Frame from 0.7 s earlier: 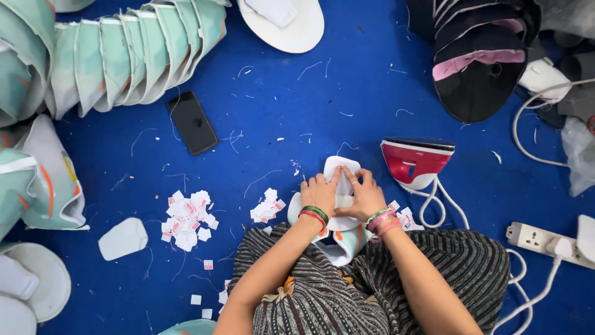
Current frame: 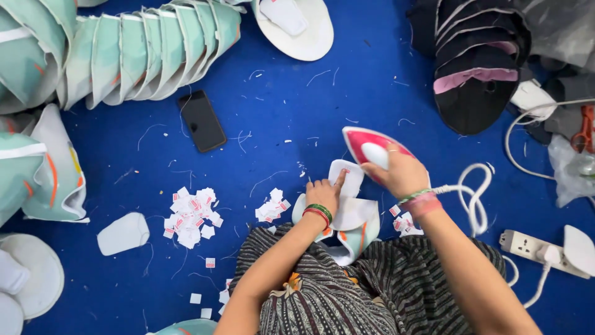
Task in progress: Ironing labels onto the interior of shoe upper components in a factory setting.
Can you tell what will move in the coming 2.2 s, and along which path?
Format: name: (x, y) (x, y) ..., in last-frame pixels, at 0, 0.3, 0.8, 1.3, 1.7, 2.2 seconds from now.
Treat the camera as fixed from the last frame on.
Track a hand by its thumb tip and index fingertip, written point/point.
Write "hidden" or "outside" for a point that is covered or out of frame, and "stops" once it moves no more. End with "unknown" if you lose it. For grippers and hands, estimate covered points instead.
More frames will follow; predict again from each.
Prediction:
red and white electric iron: (383, 156) (375, 165) (364, 159) (369, 146) (351, 150) (421, 184)
mint green shoe upper with white lining: (342, 216) (337, 217) (338, 217) (337, 215) (335, 216) outside
left hand: (330, 191)/(343, 169) (349, 208)/(351, 183) (362, 230)/(355, 199) (362, 229)/(355, 197) (359, 228)/(352, 198) (383, 25)/outside
right hand: (365, 162)/(390, 151) (345, 168)/(364, 153) (337, 164)/(358, 152) (336, 156)/(354, 140) (327, 155)/(345, 141) (419, 190)/(431, 191)

